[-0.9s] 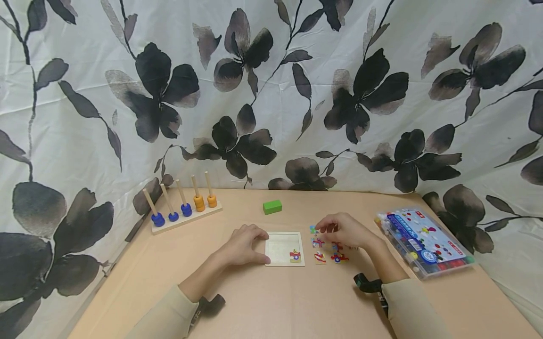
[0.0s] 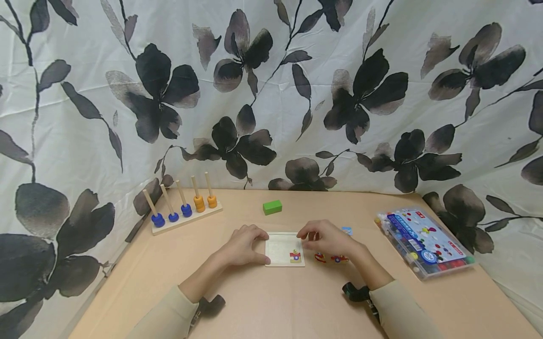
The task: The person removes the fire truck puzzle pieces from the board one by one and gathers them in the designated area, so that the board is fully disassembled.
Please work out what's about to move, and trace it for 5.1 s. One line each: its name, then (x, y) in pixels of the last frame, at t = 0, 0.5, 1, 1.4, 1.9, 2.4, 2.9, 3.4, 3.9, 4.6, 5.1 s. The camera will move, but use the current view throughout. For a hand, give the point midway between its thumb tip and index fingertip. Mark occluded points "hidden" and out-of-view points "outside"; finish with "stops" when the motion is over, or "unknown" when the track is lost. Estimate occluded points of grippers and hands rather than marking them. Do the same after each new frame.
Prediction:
fire truck puzzle corner piece with wheel: (295, 256) (295, 256) (295, 257) (295, 256) (295, 256) (295, 255) (295, 255) (298, 253) (306, 251) (323, 250) (334, 250)
right hand: (299, 244) (294, 253) (293, 259) (293, 260) (293, 260) (293, 259) (293, 257) (297, 253) (304, 250) (323, 248) (334, 248)

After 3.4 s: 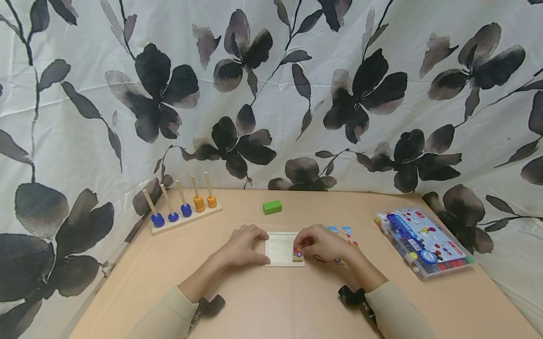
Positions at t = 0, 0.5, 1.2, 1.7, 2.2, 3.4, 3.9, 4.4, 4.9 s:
fire truck puzzle corner piece with wheel: (298, 253) (305, 251) (322, 250) (333, 250) (342, 251) (357, 257) (358, 257) (357, 257) hidden
right hand: (296, 253) (304, 250) (322, 248) (333, 248) (344, 247) (357, 253) stops

